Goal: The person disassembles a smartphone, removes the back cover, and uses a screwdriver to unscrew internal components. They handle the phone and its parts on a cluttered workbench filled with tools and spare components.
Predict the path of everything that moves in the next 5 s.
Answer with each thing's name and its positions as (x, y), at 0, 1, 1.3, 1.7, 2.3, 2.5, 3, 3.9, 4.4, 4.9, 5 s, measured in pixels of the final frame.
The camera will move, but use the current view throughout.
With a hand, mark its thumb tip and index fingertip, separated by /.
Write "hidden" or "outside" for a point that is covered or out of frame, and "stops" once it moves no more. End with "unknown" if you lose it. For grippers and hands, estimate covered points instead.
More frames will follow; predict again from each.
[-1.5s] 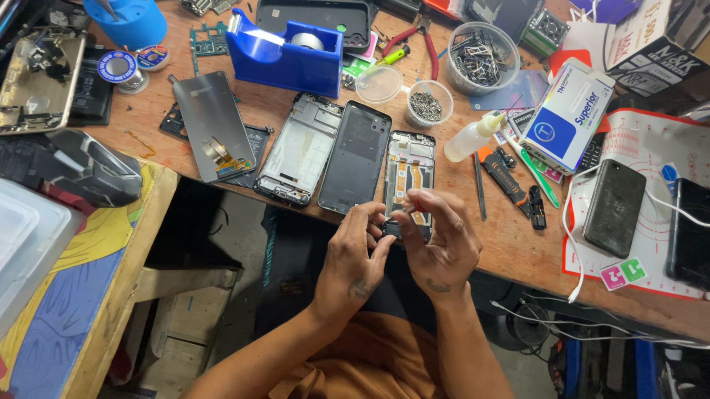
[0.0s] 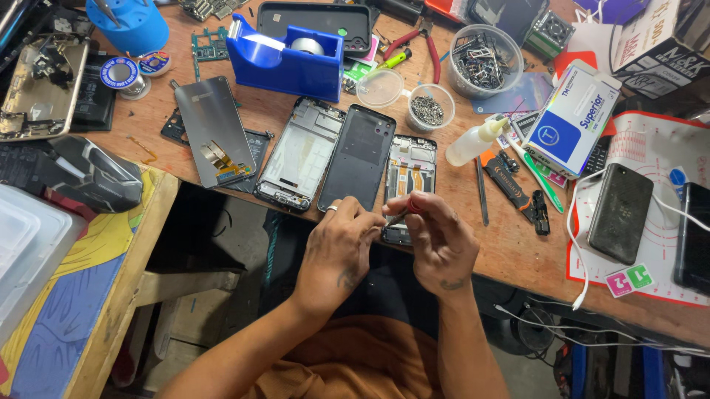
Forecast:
precision screwdriver with red cap: (401, 215) (406, 218) (410, 215) (418, 215) (437, 219) (439, 221) (438, 223) (475, 225) (456, 226) (416, 226) (414, 226)
left hand: (378, 228)/(383, 221) (379, 228)/(381, 224) (377, 226)/(384, 224) (378, 227)/(384, 225) (377, 223)/(381, 228) (371, 230)/(384, 223) (382, 231)/(382, 225) (442, 101)/(438, 97) (404, 226)/(414, 209) (389, 245)/(392, 220) (389, 244)/(391, 219)
right hand: (408, 221)/(414, 196) (411, 223)/(425, 197) (411, 219)/(431, 193) (414, 220)/(438, 196) (435, 224)/(467, 200) (438, 225)/(472, 201) (435, 228)/(468, 204) (469, 231)/(507, 209) (444, 234)/(484, 214) (409, 234)/(437, 212) (408, 235)/(434, 213)

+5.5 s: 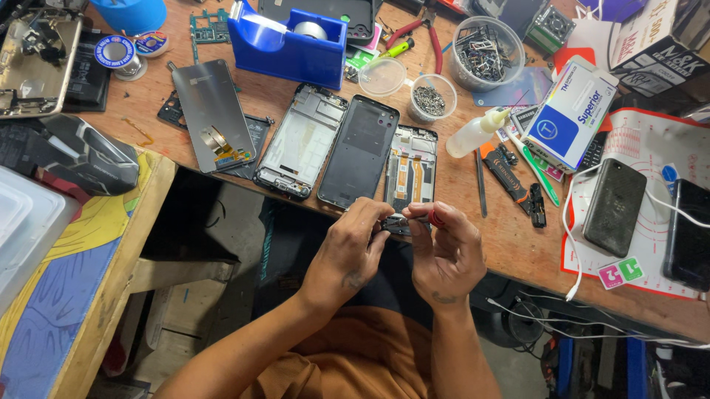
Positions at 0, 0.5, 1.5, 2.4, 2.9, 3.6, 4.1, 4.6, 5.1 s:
precision screwdriver with red cap: (416, 219) (404, 218) (399, 218) (404, 220) (412, 216) (412, 213) (413, 213) (432, 216) (472, 216)
left hand: (387, 234)/(389, 211) (385, 233)/(390, 212) (385, 233)/(391, 210) (386, 232)/(390, 208) (388, 232)/(391, 210) (389, 233)/(391, 209) (385, 231)/(386, 219) (383, 229)/(384, 226) (408, 203)/(397, 204)
right hand: (412, 225)/(440, 206) (390, 227)/(421, 207) (390, 231)/(414, 200) (394, 227)/(418, 209) (414, 222)/(434, 199) (408, 220)/(435, 192) (414, 220)/(444, 187) (433, 222)/(471, 193) (472, 218)/(520, 196)

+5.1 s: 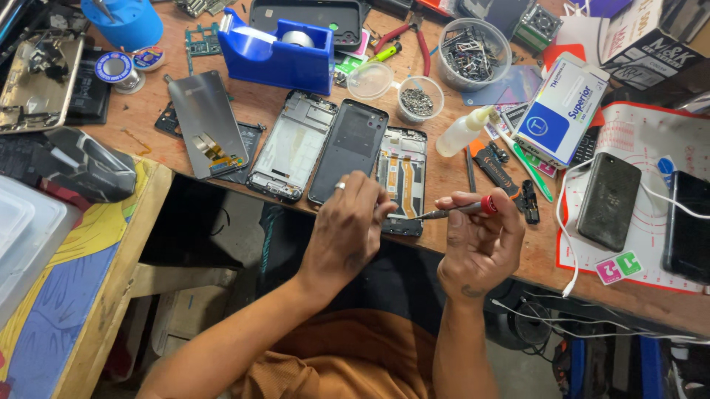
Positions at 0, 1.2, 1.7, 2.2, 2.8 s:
precision screwdriver with red cap: (451, 211) (449, 196) (457, 189) stops
left hand: (392, 201)/(381, 203) (400, 241)/(404, 201) (385, 236)/(390, 204) (377, 234)/(389, 204) (377, 232)/(389, 206)
right hand: (455, 214)/(499, 190) (447, 198)/(452, 185) (404, 230)/(407, 210) (398, 234)/(399, 205) (397, 236)/(398, 221)

